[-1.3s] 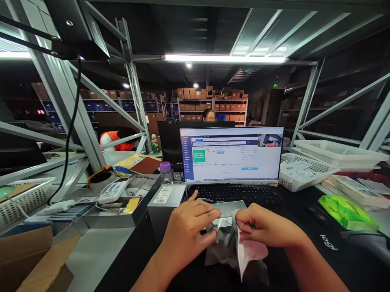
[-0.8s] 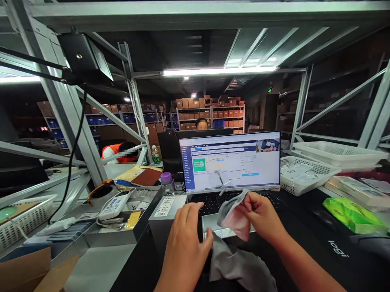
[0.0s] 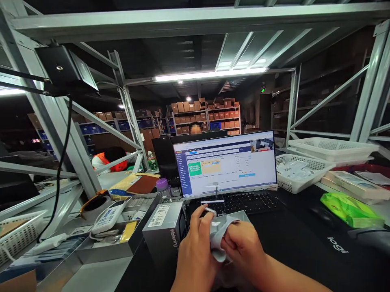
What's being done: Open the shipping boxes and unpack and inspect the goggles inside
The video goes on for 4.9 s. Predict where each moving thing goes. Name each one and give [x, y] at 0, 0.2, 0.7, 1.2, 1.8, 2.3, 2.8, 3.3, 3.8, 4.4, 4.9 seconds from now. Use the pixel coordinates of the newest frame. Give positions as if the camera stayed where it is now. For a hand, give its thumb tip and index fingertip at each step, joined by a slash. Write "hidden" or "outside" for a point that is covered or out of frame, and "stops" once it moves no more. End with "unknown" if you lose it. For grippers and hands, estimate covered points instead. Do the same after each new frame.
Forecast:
clear goggles: [214, 219] [219, 218] [220, 225] [215, 219] [223, 222] [224, 212] [220, 214] [220, 217] [226, 231] [235, 244] [236, 246]
light gray cleaning cloth: [221, 231] [225, 240] [231, 239] [222, 241] [235, 234] [236, 221] [235, 226] [234, 230] [267, 204] [254, 184] [230, 227]
left hand: [209, 246]/[213, 215] [216, 250]/[217, 216] [222, 256]/[221, 220] [213, 244]/[215, 221] [215, 253]/[226, 227] [210, 242]/[221, 223] [215, 244]/[225, 238] [212, 238]/[217, 234] [207, 239]/[208, 243] [221, 254]/[221, 257] [225, 252]/[224, 249]
right hand: [223, 232]/[236, 250] [230, 230]/[240, 250] [233, 218]/[246, 234] [221, 240]/[235, 239] [231, 228]/[249, 226] [231, 206]/[234, 203] unknown

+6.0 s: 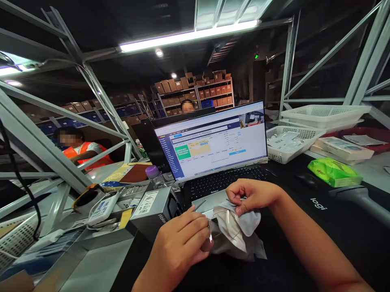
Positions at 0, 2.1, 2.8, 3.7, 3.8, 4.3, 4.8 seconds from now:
clear goggles: [221, 227] [243, 240] [258, 263] [130, 217] [129, 216] [185, 196] [206, 196]
light gray cleaning cloth: [239, 224] [267, 176] hidden [285, 197] stops
gray printed box lid: [154, 213] [154, 213] [150, 221] stops
left hand: [210, 237]/[212, 237] [239, 276]/[228, 265] [256, 281]/[254, 283] [122, 219]/[116, 215] [115, 212]/[120, 212] [173, 199]/[187, 197] [198, 205]/[184, 188]
right hand: [240, 223]/[242, 204] [261, 166]/[260, 156] [155, 232]/[149, 190] [217, 165]/[209, 151] [226, 196]/[214, 183] [196, 210]/[194, 219] [223, 178]/[223, 186]

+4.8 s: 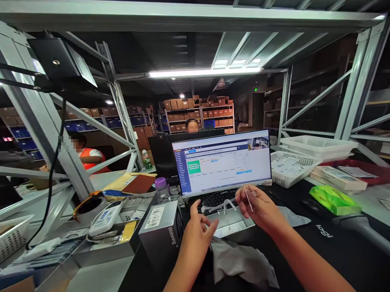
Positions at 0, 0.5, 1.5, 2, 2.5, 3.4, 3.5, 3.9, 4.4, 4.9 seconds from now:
clear goggles: [227, 209] [222, 214] [241, 171] [232, 182] [223, 190] outside outside [234, 276] outside [230, 287]
gray drawstring pouch: [243, 264] [243, 264] [246, 261] [204, 272] [194, 282] [193, 290] outside [190, 290] outside outside
left hand: [217, 218]/[200, 201] [204, 210]/[208, 212] [226, 261]/[223, 234] [176, 245]/[182, 245] outside/[211, 291] outside outside outside [200, 265]/[194, 273] [212, 267]/[212, 272]
right hand: [248, 191]/[244, 199] [231, 200]/[233, 201] [264, 176]/[260, 174] [253, 183]/[248, 183] [243, 195]/[240, 192] [263, 273]/[259, 281] [268, 278]/[265, 289] [253, 262]/[246, 264] [259, 285]/outside [250, 270]/[244, 278]

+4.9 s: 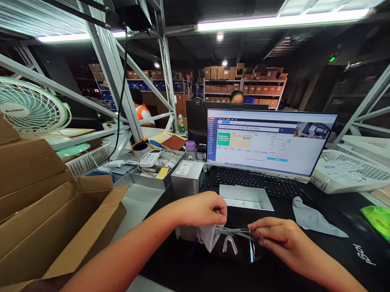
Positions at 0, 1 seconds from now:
clear goggles: [235, 242] [225, 242]
gray drawstring pouch: [201, 234] [195, 227]
left hand: [224, 221]/[223, 224] [209, 248]/[211, 263]
right hand: [258, 239]/[250, 242] [239, 254]/[232, 253]

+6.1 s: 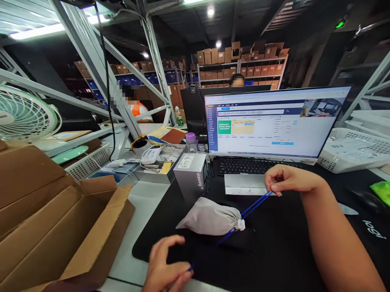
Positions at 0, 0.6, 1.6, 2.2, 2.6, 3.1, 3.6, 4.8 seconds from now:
gray drawstring pouch: [210, 218] [220, 208] [208, 218] [212, 227] [214, 233] [214, 233] hidden hidden
black zippered goggle case: [213, 242] [223, 232] [229, 260] [216, 249] [224, 242] [218, 244] [222, 240] [192, 222]
right hand: [269, 191]/[268, 193] [219, 196]/[217, 189] [219, 247]/[203, 206] unknown

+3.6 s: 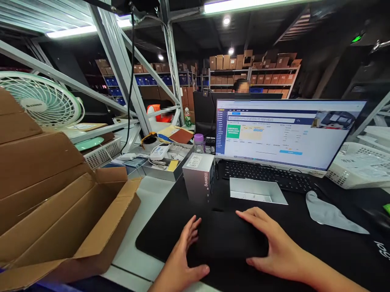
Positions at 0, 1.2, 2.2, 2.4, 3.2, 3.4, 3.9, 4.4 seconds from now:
black zippered goggle case: [225, 242] [197, 221] [272, 254] [305, 280] [286, 208] [279, 199] [310, 177] [312, 200]
open white box base: [257, 191] [257, 191] [257, 191] [257, 191] [257, 191] [257, 191] [258, 199] [251, 210]
left hand: [205, 266]/[197, 220] [194, 219]/[201, 206] outside/[263, 240] outside/[283, 258] [244, 203]/[248, 190] [248, 208]/[248, 196] [235, 209]/[239, 210] [242, 225]/[246, 230]
right hand: [251, 260]/[235, 209] [254, 261]/[259, 271] [300, 218]/[305, 224] [289, 213]/[295, 221] [301, 191]/[287, 172] [294, 181]/[281, 175] [338, 165]/[335, 154] [343, 178]/[338, 168]

